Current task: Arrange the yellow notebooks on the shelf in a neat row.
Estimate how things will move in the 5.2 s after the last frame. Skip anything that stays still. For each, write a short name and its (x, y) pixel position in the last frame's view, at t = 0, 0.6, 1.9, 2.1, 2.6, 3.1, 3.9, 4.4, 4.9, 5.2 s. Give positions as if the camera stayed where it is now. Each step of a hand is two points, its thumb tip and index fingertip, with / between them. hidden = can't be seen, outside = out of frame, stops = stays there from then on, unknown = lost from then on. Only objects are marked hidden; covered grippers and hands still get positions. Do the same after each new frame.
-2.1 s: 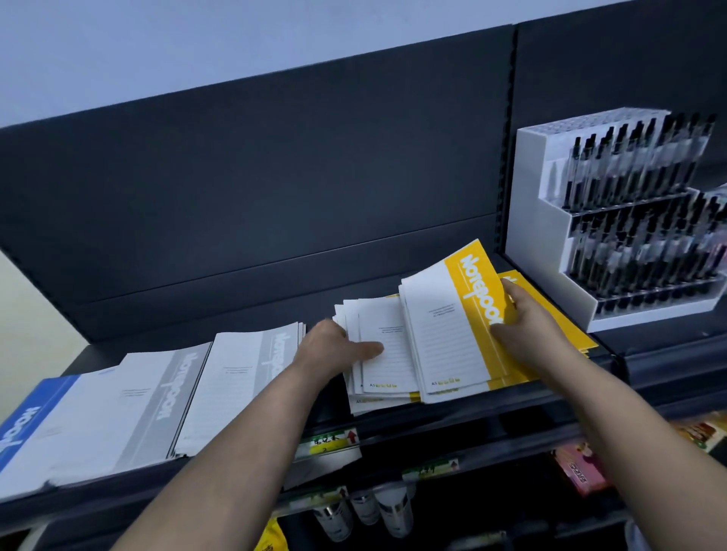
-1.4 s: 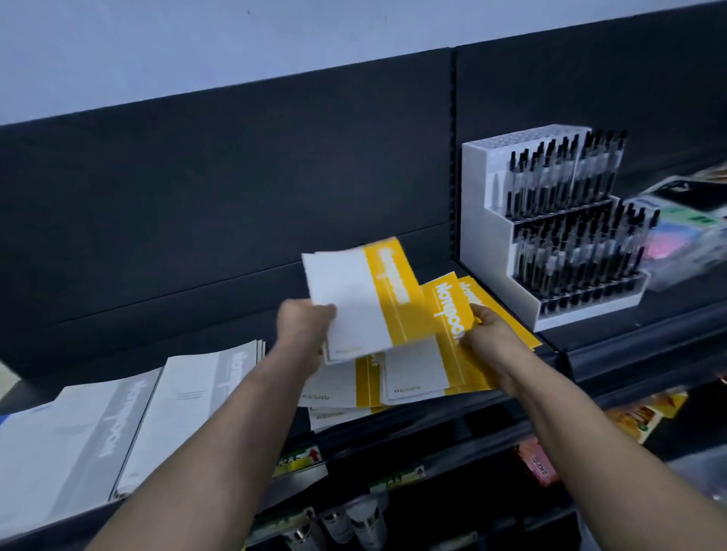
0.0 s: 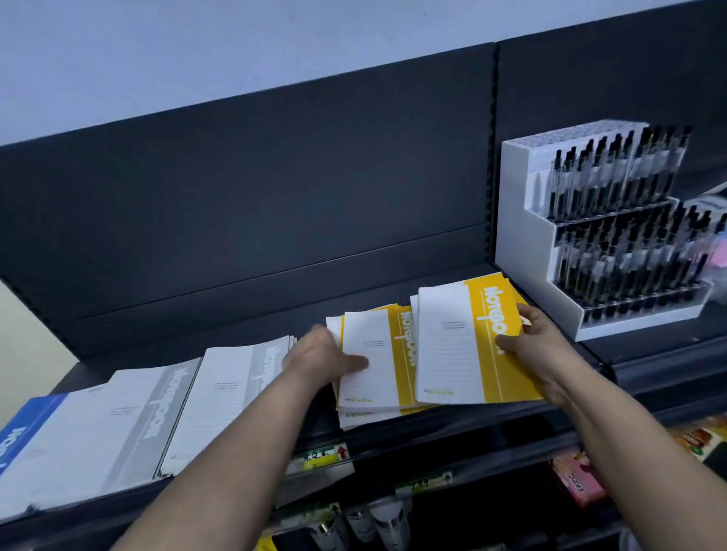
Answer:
stack of yellow notebooks: (471, 343) (479, 345) (471, 345) (473, 345) (505, 354) (509, 369) (486, 348) (492, 365) (471, 349) (469, 340)
yellow and white notebook: (377, 358) (357, 350) (342, 308) (351, 304) (447, 328) (458, 330) (432, 341) (444, 341) (463, 347) hidden
left hand: (365, 356)/(334, 351) (316, 347)/(311, 349) (312, 306)/(311, 312) (314, 302)/(327, 312) (408, 306)/(414, 288) (419, 302)/(425, 270) (482, 354)/(435, 341) (391, 340)/(426, 350) (430, 342)/(428, 332) (347, 344)/(331, 334)
right hand: (494, 340)/(505, 307) (502, 345)/(515, 314) (485, 336)/(497, 319) (487, 336)/(493, 320) (498, 323)/(507, 310) (499, 327)/(515, 311) (484, 341)/(509, 304) (495, 326)/(506, 308) (481, 340)/(505, 304) (488, 340)/(490, 320)

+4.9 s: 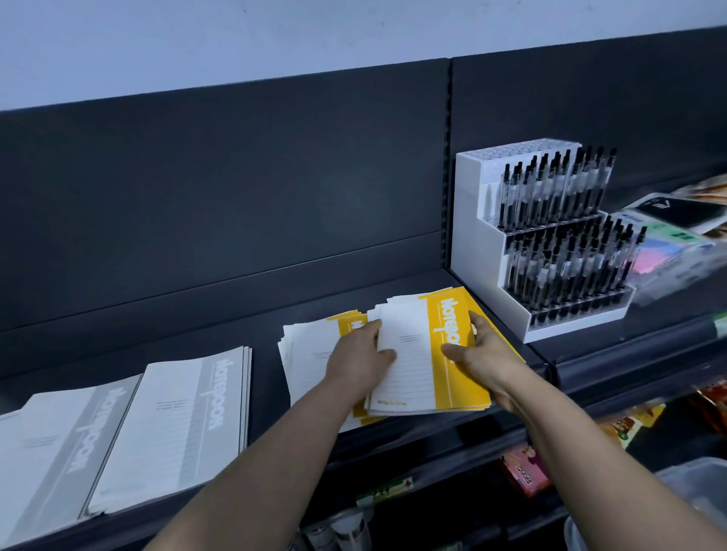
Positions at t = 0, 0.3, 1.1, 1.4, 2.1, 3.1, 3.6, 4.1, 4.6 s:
stack of yellow notebooks: (429, 354) (428, 345) (428, 348) (428, 350) (419, 357) (426, 371) (420, 356) (412, 351) (412, 345)
small pile of yellow notebooks: (318, 358) (318, 358) (318, 358) (318, 358) (318, 358) (318, 358) (318, 358) (329, 370) (289, 290)
yellow and white notebook: hidden (330, 370) (296, 298) (421, 356) hidden hidden hidden hidden hidden
yellow and white notebook: hidden hidden hidden hidden (342, 344) (417, 343) (417, 348) hidden hidden
left hand: (391, 349)/(389, 339) (306, 353)/(289, 343) (266, 309)/(256, 311) (389, 356)/(372, 372) (322, 362)/(321, 336) (372, 324)/(366, 335) (356, 346)/(354, 351) (330, 366)/(312, 360) (262, 289)/(249, 266)
right hand: (439, 345)/(461, 309) (445, 345)/(448, 325) (444, 345)/(446, 326) (437, 336)/(444, 325) (436, 346)/(452, 323) (435, 339)/(446, 327) (446, 337)/(454, 307) (437, 333)/(447, 301) (438, 326)/(446, 296)

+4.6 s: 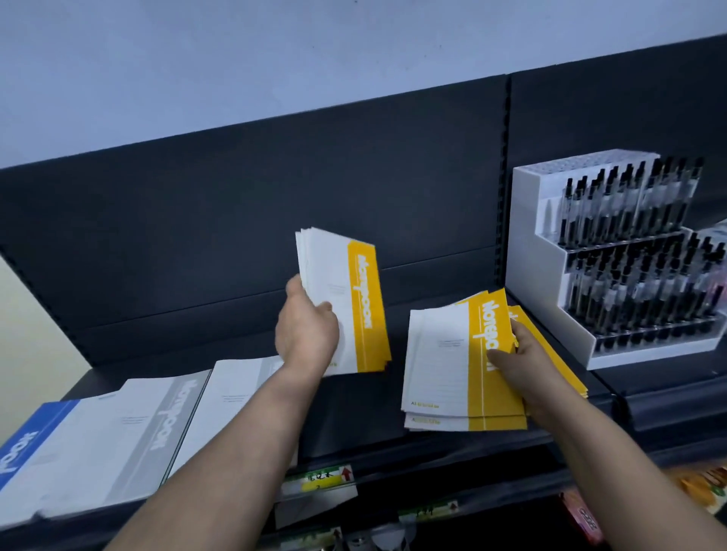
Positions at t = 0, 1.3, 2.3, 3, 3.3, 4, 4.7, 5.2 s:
stack of yellow notebooks: (461, 364) (363, 332) (367, 336) (369, 308) (371, 333) (360, 333) (362, 387) (364, 386)
left hand: (318, 300)/(307, 278) (346, 357)/(317, 324) (360, 347)/(312, 299) (346, 327)/(295, 284) (350, 353)/(301, 305) (331, 346)/(316, 309) (324, 386)/(317, 392) (328, 370)/(316, 366)
right hand: (489, 346)/(498, 315) (377, 331)/(393, 288) (374, 325)/(409, 272) (394, 311)/(416, 263) (395, 338)/(416, 287) (386, 324)/(400, 275) (381, 367)/(385, 375) (382, 359)/(383, 351)

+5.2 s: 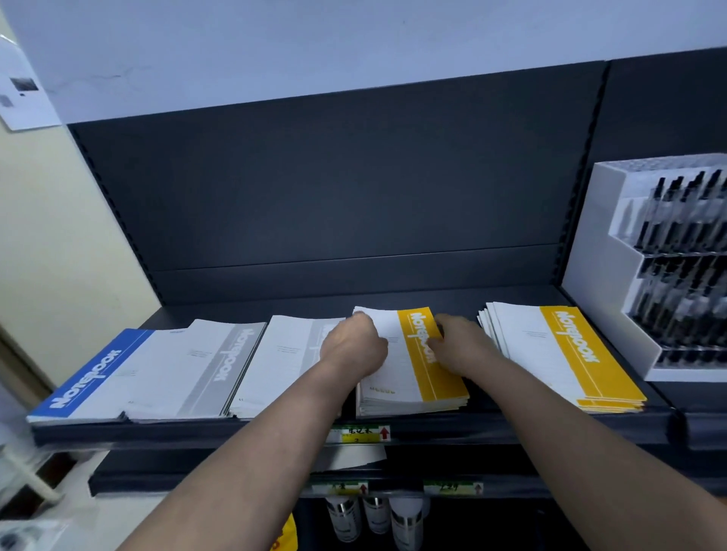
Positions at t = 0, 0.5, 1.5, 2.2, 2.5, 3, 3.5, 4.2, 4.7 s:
stack of yellow notebooks: (407, 359) (393, 344) stops
stack of yellow notebooks: (559, 356) (559, 356) (546, 342) (555, 361) (555, 361) (555, 361) (555, 361) (568, 364) (565, 361)
small bunch of yellow notebooks: hidden hidden hidden (555, 330) (552, 347) (565, 362) (660, 434) (682, 447) (693, 460)
left hand: (378, 336)/(366, 331) (476, 348)/(483, 354) (521, 333)/(515, 333) (511, 326)/(508, 319) (504, 337)/(505, 338) (497, 327)/(490, 333) (541, 358)/(492, 319) (492, 339)/(479, 335) (515, 354)/(496, 341)
right hand: (429, 336)/(431, 329) (558, 370)/(567, 359) (553, 377)/(593, 357) (590, 354)/(603, 312) (612, 366)/(604, 350) (644, 390)/(657, 345) (697, 457)/outside outside outside

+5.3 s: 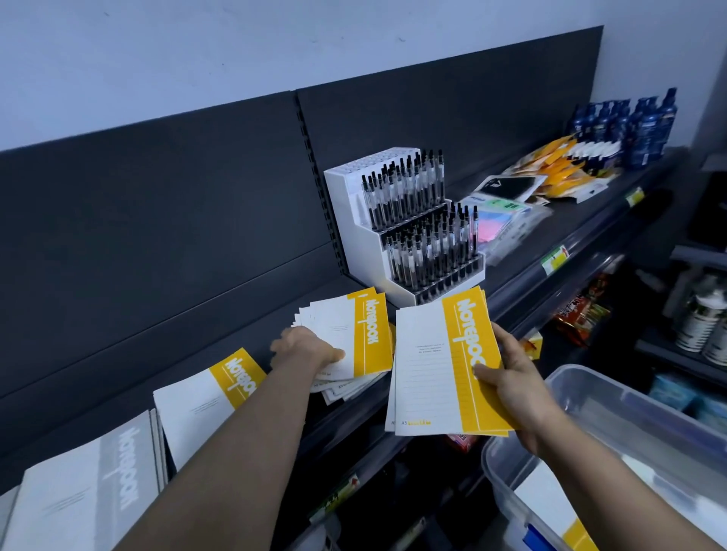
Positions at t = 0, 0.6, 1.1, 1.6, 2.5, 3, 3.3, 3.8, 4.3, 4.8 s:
stack of yellow notebooks: (346, 343) (334, 329) (334, 329) (334, 329) (336, 347) (357, 339) (362, 336) (350, 324) (234, 301) (295, 300)
small bunch of yellow notebooks: (448, 366) (430, 372) (406, 372) (416, 377) (455, 376) (472, 380) (485, 386) (474, 379) (364, 345) hidden
left hand: (343, 352)/(297, 340) (313, 306)/(293, 305) (374, 376)/(348, 367) (386, 390)/(372, 392) (278, 344)/(281, 340) (351, 357)/(309, 349) (363, 362)/(327, 356) (338, 339)/(333, 335) (223, 321)/(201, 307) (257, 325)/(243, 298)
right hand: (472, 367)/(477, 323) (456, 371)/(462, 331) (444, 340)/(442, 335) (434, 386)/(442, 340) (475, 389)/(479, 338) (493, 392)/(498, 339) (503, 398)/(509, 342) (494, 389)/(496, 333) (385, 350)/(392, 303) (341, 295)/(348, 270)

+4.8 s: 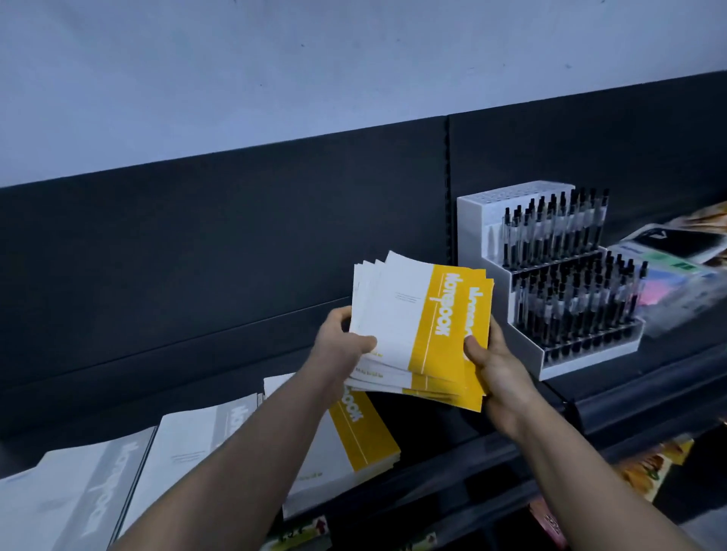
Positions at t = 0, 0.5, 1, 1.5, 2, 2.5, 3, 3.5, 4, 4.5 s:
stack of yellow notebooks: (335, 441) (335, 441) (335, 441) (335, 441) (335, 441) (335, 441) (335, 441) (331, 427) (339, 426) (344, 420)
stack of yellow notebooks: (420, 329) (405, 313) (444, 321) (447, 324) (443, 334) (463, 384) (458, 388) (469, 380) stops
left hand: (373, 344)/(363, 313) (376, 333)/(368, 303) (434, 346)/(396, 306) (431, 333)/(402, 296) (422, 325)/(400, 319) (442, 376)/(417, 372) (405, 350)/(391, 368) (292, 420)/(274, 415) (299, 421)/(299, 423) (287, 376)/(278, 378)
right hand: (464, 333)/(474, 307) (433, 337)/(444, 292) (458, 326)/(502, 266) (469, 328)/(487, 277) (459, 315)/(456, 276) (471, 355)/(475, 328) (445, 358)/(429, 344) (354, 414)/(349, 396) (366, 413)/(368, 410) (370, 400)/(367, 393)

